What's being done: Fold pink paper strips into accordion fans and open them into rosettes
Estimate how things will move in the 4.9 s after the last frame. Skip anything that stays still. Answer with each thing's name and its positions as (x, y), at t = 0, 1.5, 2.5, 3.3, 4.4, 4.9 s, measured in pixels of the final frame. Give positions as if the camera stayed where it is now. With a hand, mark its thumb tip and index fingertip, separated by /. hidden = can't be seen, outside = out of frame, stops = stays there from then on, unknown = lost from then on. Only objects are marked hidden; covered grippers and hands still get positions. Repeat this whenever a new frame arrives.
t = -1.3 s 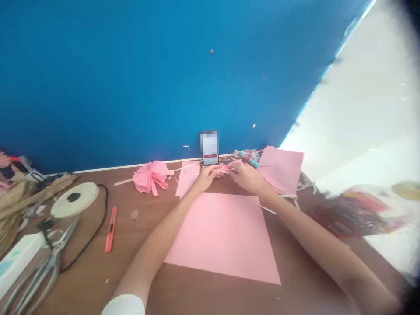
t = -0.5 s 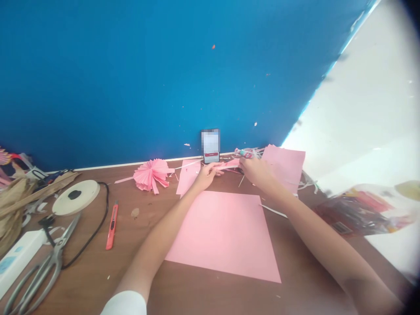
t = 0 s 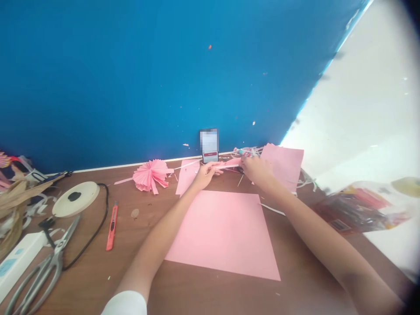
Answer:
accordion-folded pink paper bundle: (226, 164) (221, 164) (217, 164) (214, 168) (206, 172) (209, 170)
left hand: (217, 167)/(221, 164) (215, 167)/(213, 156) (213, 173)/(219, 160) (212, 162)/(222, 171) (222, 170)/(223, 175) (221, 171)/(218, 178)
right hand: (243, 162)/(243, 162) (238, 163)/(238, 160) (231, 166)/(234, 166) (230, 167)/(230, 164) (228, 172)/(227, 170) (226, 174)/(227, 173)

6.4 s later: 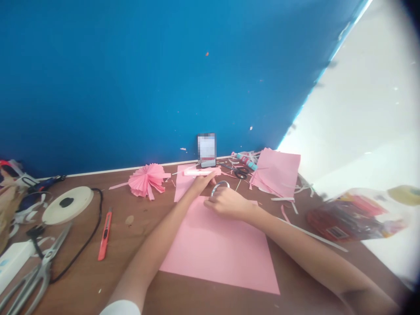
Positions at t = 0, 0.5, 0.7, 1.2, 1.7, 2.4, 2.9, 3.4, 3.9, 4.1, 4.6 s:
accordion-folded pink paper bundle: (202, 171) (204, 173) (205, 176) (211, 173) (212, 173) (217, 182) (212, 184) (210, 188) (207, 191) stops
left hand: (215, 173)/(214, 184) (218, 175)/(217, 183) (221, 178)/(220, 181) (216, 172)/(216, 178) (212, 169)/(211, 173) (210, 167)/(211, 174) (210, 166)/(218, 171) (216, 171)/(223, 171) (215, 174)/(214, 184) stops
right hand: (215, 203)/(215, 207) (212, 200)/(215, 202) (222, 173)/(221, 165) (223, 175)/(223, 176) (219, 185)/(217, 181) (220, 185)/(217, 171) (219, 177)/(218, 175) (222, 178)/(221, 167) (220, 181)/(215, 171) (220, 181)/(214, 171) (219, 181)/(213, 175)

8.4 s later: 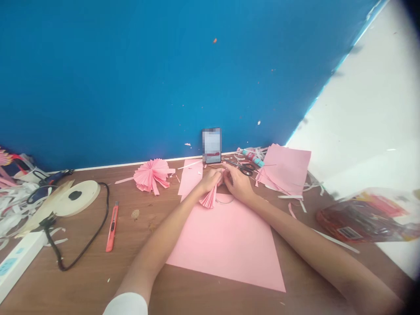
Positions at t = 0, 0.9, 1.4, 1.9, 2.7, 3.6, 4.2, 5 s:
accordion-folded pink paper bundle: (212, 190) (208, 176) (210, 178) (218, 174) (219, 171) (221, 166) stops
thin pink paper tie strip: hidden hidden (249, 155) (226, 164) (227, 172) (224, 165) stops
left hand: (222, 172)/(222, 180) (202, 159)/(208, 157) (207, 159)/(213, 159) (212, 161)/(211, 160) (216, 163)/(210, 156) (220, 164)/(223, 163) (223, 169)/(228, 168) (222, 167)/(224, 167)
right hand: (227, 176)/(222, 165) (226, 196)/(227, 201) (244, 161)/(243, 166) (230, 165)/(228, 168) (225, 175)/(227, 174) (226, 174)/(225, 166) (227, 176)/(226, 161) (227, 175)/(225, 164)

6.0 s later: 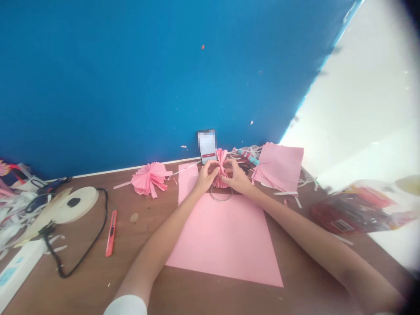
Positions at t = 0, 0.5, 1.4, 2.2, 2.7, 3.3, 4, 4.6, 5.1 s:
right hand: (223, 177)/(224, 165) (223, 177)/(222, 166) (219, 174)/(217, 167) (221, 172)/(221, 176) (223, 172)/(222, 175) (224, 171)/(223, 168) stops

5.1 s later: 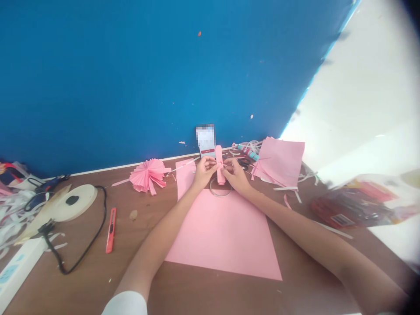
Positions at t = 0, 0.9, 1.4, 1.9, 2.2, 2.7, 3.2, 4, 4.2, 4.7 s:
right hand: (223, 169)/(224, 164) (222, 170)/(224, 164) (223, 172)/(220, 167) (222, 173)/(218, 171) (223, 171)/(220, 165) (223, 171)/(218, 166) (220, 174)/(213, 170) (221, 168)/(218, 165) (223, 166)/(222, 168) (228, 163)/(230, 154)

